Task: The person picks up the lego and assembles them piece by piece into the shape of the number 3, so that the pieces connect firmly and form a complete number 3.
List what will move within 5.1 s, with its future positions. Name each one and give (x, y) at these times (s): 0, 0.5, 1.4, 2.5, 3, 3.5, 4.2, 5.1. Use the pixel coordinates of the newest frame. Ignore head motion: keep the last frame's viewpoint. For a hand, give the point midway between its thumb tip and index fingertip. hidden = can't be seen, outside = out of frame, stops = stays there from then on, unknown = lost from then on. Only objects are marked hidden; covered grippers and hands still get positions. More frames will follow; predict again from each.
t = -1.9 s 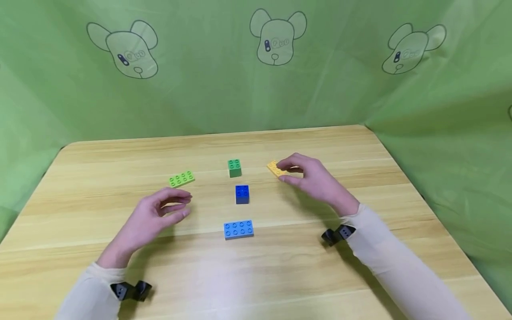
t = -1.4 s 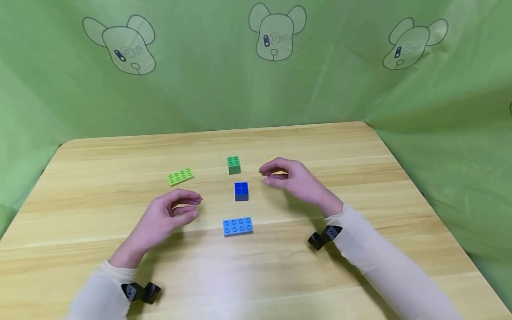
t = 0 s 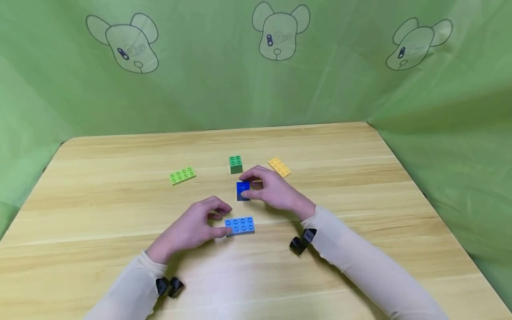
dark blue square brick: (243, 191) (243, 190) (244, 191) (249, 208) (247, 215) stops
right hand: (255, 185) (253, 186) (254, 187) (258, 205) (256, 214) (256, 217) stops

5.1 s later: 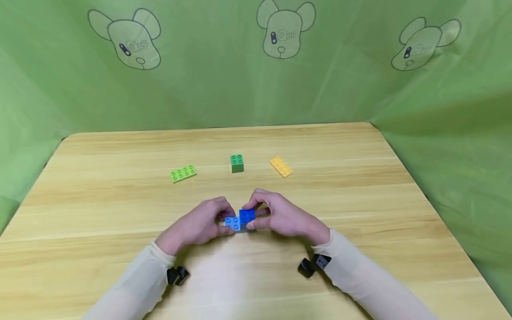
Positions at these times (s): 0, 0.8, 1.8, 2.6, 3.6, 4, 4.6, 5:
left hand: (247, 223) (248, 224) (223, 188) (195, 170) (191, 172) stops

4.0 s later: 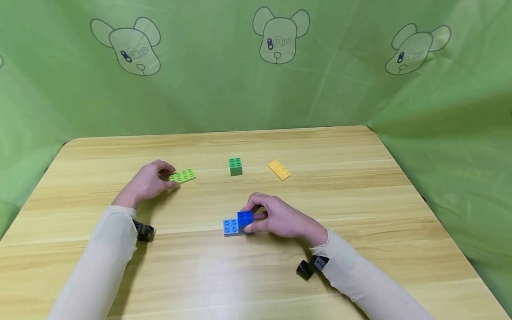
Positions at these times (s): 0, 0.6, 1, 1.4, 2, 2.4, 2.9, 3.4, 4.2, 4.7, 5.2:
lime green flat brick: (182, 177) (182, 176) (182, 176) (182, 177) (182, 178) (182, 177) (185, 181) (187, 178) (199, 182) (207, 187) (214, 193)
left hand: (190, 178) (191, 179) (191, 178) (191, 179) (190, 180) (190, 180) (193, 183) (195, 181) (206, 186) (213, 192) (220, 197)

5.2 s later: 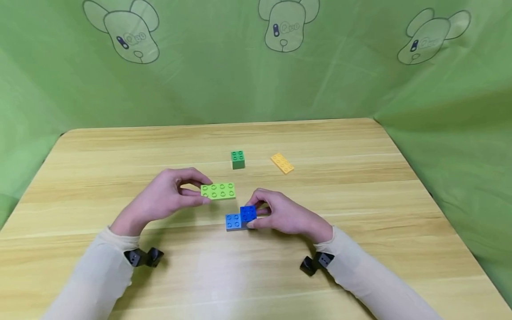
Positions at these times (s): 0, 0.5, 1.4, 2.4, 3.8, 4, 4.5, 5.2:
lime green flat brick: (218, 191) (227, 197) (239, 211) stops
left hand: (223, 193) (232, 199) (245, 212) (248, 215) stops

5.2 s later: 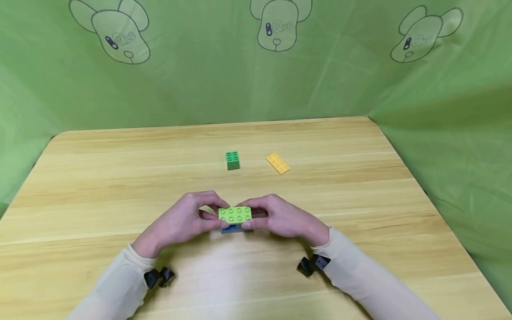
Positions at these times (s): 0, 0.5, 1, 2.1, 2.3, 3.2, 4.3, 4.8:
left hand: (242, 218) (233, 185) (230, 162) (240, 152) (242, 153) (245, 159) (242, 163) (239, 166)

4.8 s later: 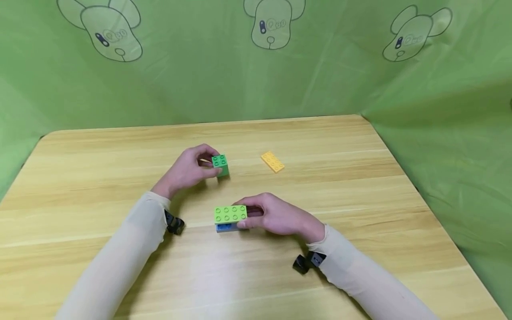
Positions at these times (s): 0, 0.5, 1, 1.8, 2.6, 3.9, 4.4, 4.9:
green square brick: (220, 165) (224, 170) (222, 174) (222, 182) (228, 193) (238, 205) stops
left hand: (234, 165) (238, 169) (236, 174) (237, 183) (242, 195) (253, 208) stops

